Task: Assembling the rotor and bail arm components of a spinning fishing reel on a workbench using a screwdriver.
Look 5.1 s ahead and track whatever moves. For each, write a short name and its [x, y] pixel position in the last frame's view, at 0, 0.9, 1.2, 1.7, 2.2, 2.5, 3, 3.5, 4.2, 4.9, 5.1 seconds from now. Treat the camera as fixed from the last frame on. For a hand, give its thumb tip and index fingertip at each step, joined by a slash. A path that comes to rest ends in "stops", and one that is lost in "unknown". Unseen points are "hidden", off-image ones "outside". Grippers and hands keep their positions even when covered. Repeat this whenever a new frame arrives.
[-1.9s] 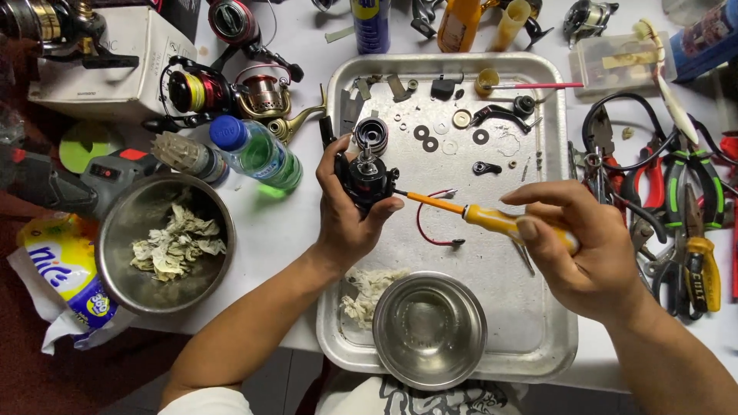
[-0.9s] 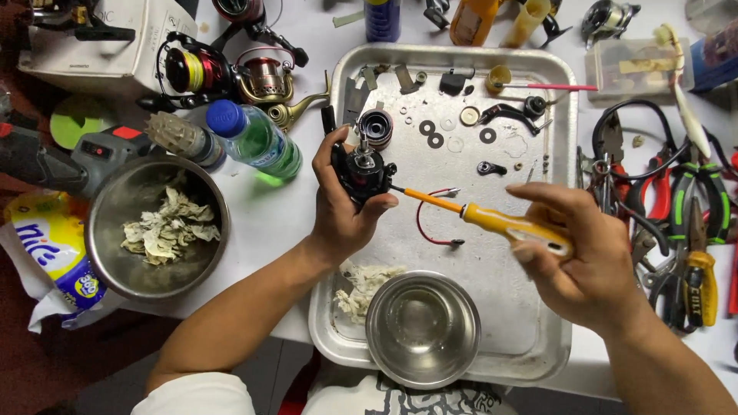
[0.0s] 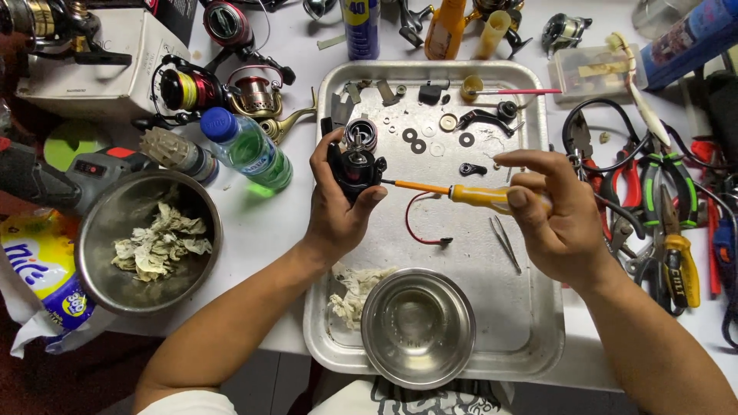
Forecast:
black and red spinning reel body: [355, 168] [357, 176] [359, 175] [359, 178] [362, 178] [361, 177] [360, 185] [359, 185] [356, 186] [344, 174] [344, 174]
yellow-handled screwdriver: [466, 194] [471, 206] [471, 210] [470, 219] [473, 218] [472, 216] [472, 220] [474, 211] [469, 207] [482, 185] [484, 205]
left hand: [379, 191]/[337, 135] [387, 205]/[338, 143] [388, 207]/[342, 149] [388, 207]/[344, 146] [390, 209]/[345, 145] [388, 208]/[343, 145] [392, 215]/[336, 145] [391, 217]/[333, 146] [389, 215]/[330, 143] [361, 200]/[327, 137] [358, 196]/[339, 139]
right hand: [515, 192]/[502, 163] [503, 219]/[508, 184] [521, 213]/[512, 177] [507, 234]/[520, 179] [536, 227]/[527, 185] [541, 232]/[519, 188] [539, 222]/[524, 177] [513, 232]/[532, 163] [500, 226]/[500, 197] [506, 196]/[501, 178] [510, 212]/[500, 195]

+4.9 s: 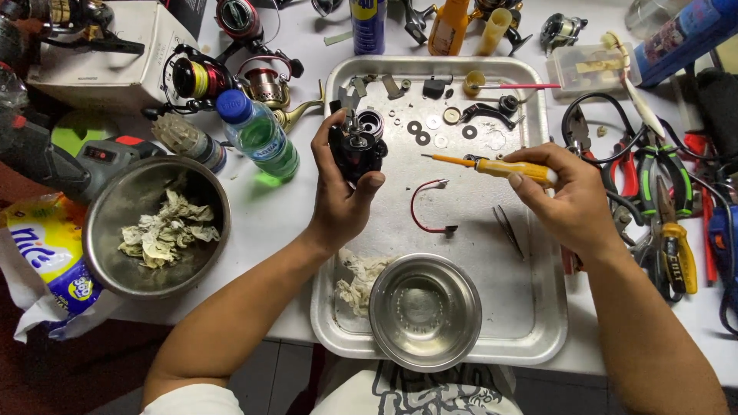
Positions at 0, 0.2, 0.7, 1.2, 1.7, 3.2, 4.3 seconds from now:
black and red spinning reel body: [357, 151] [358, 151] [362, 155] [365, 155] [362, 153] [401, 171] [399, 172]
yellow-handled screwdriver: [489, 166] [490, 187] [482, 232] [477, 247] stops
left hand: [375, 175]/[340, 117] [372, 170]/[351, 119] [358, 164]/[357, 124] [341, 150]/[374, 116] [331, 144]/[367, 112] [413, 196]/[387, 125] [421, 205]/[389, 138]
right hand: [511, 177]/[506, 160] [515, 193]/[505, 178] [506, 270]/[504, 236] [464, 213]/[469, 193] [416, 187]/[414, 186] [437, 199]/[439, 180] [444, 197]/[444, 194]

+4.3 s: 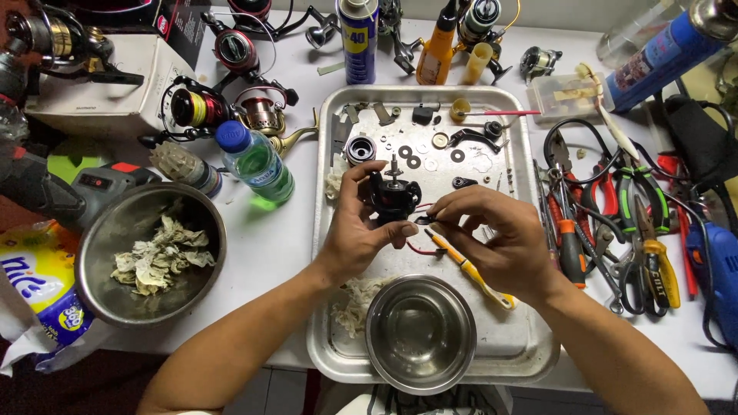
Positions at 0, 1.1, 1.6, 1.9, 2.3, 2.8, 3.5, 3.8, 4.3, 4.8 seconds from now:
black and red spinning reel body: [393, 197] [402, 208] [404, 216] [408, 221] [410, 224] [410, 225] [409, 221] [408, 221] [403, 215] [399, 209]
small black plastic lever piece: [424, 219] [446, 216] [446, 221] [446, 227] [446, 230] [445, 230] [444, 225] [446, 225] [458, 191] [441, 187]
left hand: [414, 228]/[382, 165] [380, 198]/[410, 187] [379, 205]/[414, 194] [392, 220]/[407, 194] [395, 225]/[409, 196] [395, 229]/[399, 207] [403, 221]/[402, 202] [403, 222]/[404, 202] [396, 216]/[397, 197] [386, 207]/[393, 192]
right hand: [437, 221]/[436, 219] [458, 215]/[463, 200] [457, 224]/[463, 208] [461, 231]/[464, 215] [458, 231]/[463, 216] [456, 228]/[460, 215] [456, 223]/[462, 209] [455, 222]/[463, 211] [468, 195]/[472, 185] [470, 170]/[468, 161]

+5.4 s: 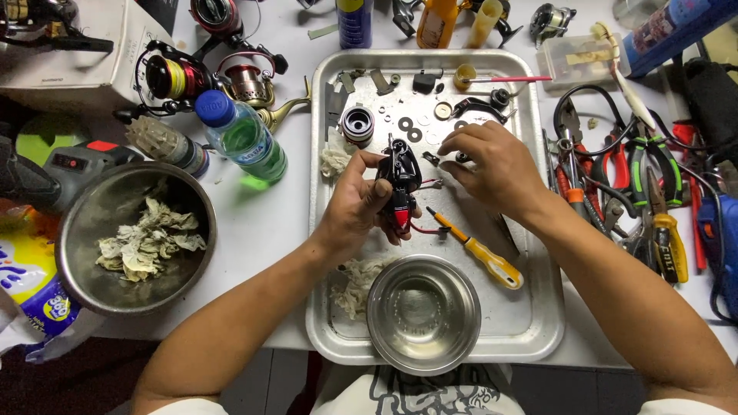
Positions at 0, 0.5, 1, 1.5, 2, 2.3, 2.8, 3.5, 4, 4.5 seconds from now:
black and red spinning reel body: [400, 181] [404, 187] [413, 202] [413, 203] [414, 204] [413, 204] [414, 204] [413, 205] [403, 192] [387, 185]
metal tweezers: [507, 232] [502, 214] [472, 176] [458, 173] [425, 181] [430, 184] [433, 181] [435, 179] [440, 177] [432, 175]
left hand: [384, 183]/[393, 168] [386, 195]/[388, 176] [402, 216]/[401, 179] [403, 216]/[401, 179] [407, 218]/[403, 180] [406, 218]/[402, 179] [408, 218]/[402, 180] [408, 217]/[402, 179] [395, 202]/[395, 157] [392, 185]/[398, 144]
right hand: [446, 165]/[443, 155] [490, 221]/[519, 207] [479, 199]/[470, 181] [462, 208]/[468, 177] [448, 207]/[441, 181] [444, 212]/[438, 188] [444, 209]/[438, 190] [443, 208]/[442, 190] [462, 198]/[450, 195] [456, 197]/[444, 194]

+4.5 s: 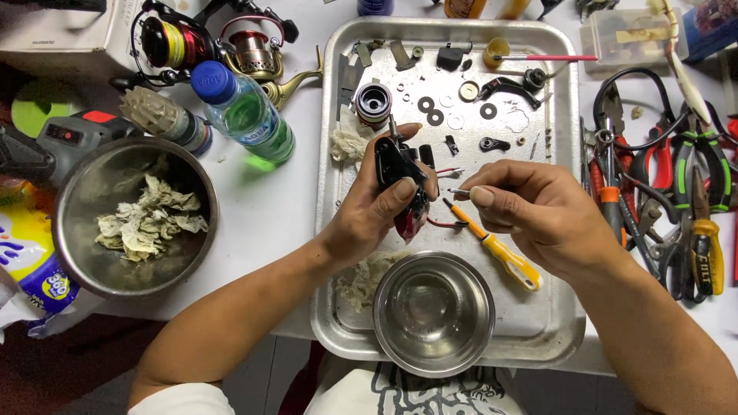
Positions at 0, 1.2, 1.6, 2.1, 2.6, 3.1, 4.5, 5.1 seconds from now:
black and red spinning reel body: [402, 181] [388, 137] [397, 133] [392, 131] [390, 133] [390, 134] [399, 138] [411, 141]
metal tweezers: [466, 194] hidden [452, 219] [445, 262] [434, 275] [438, 273] [450, 259] [427, 235]
left hand: [409, 184]/[417, 132] [331, 134]/[439, 140] [324, 136]/[431, 122] [321, 144]/[429, 126] [312, 148]/[417, 118] [312, 150]/[406, 109] [319, 148]/[427, 123] [334, 153]/[422, 124]
right hand: [481, 198]/[466, 193] [425, 226]/[421, 204] [455, 221]/[447, 205] [417, 262]/[408, 217] [417, 283]/[395, 234] [424, 274]/[404, 232] [441, 266]/[420, 234] [418, 245]/[412, 222]

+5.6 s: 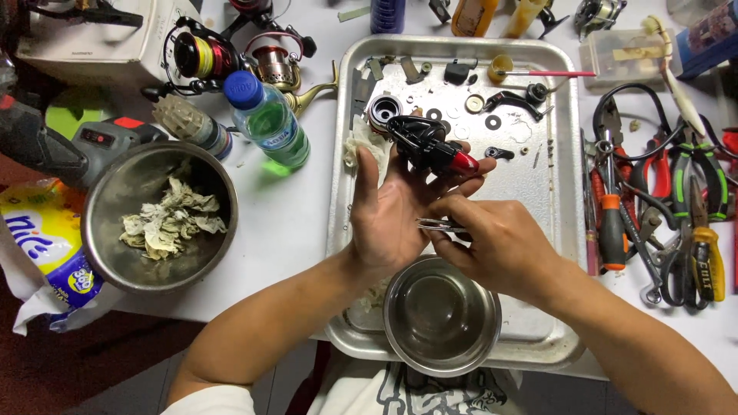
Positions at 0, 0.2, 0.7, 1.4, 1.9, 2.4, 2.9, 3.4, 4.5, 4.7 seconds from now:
black and red spinning reel body: [430, 146] [432, 138] [410, 130] [427, 158] [463, 174] [456, 207] [462, 209] [459, 210] [457, 205] [457, 204]
metal tweezers: [445, 226] [441, 226] [58, 145] [344, 152] [541, 158] [532, 175] [521, 192] [505, 200] [534, 187] [537, 176]
left hand: [358, 153]/[462, 142] [364, 143]/[458, 138] [359, 123]/[416, 105] [423, 149]/[436, 117] [478, 193]/[481, 136] [463, 209]/[475, 184] [470, 222]/[470, 202] [477, 234]/[476, 189] [473, 231]/[471, 185] [469, 222]/[467, 188]
right hand: [431, 238]/[433, 215] [427, 235]/[428, 216] [104, 182]/[88, 183] [257, 246]/[275, 241] [549, 170]/[542, 152] [527, 191]/[533, 160] [510, 209]/[512, 181] [512, 209]/[511, 189] [525, 199]/[522, 177] [532, 188]/[525, 169]

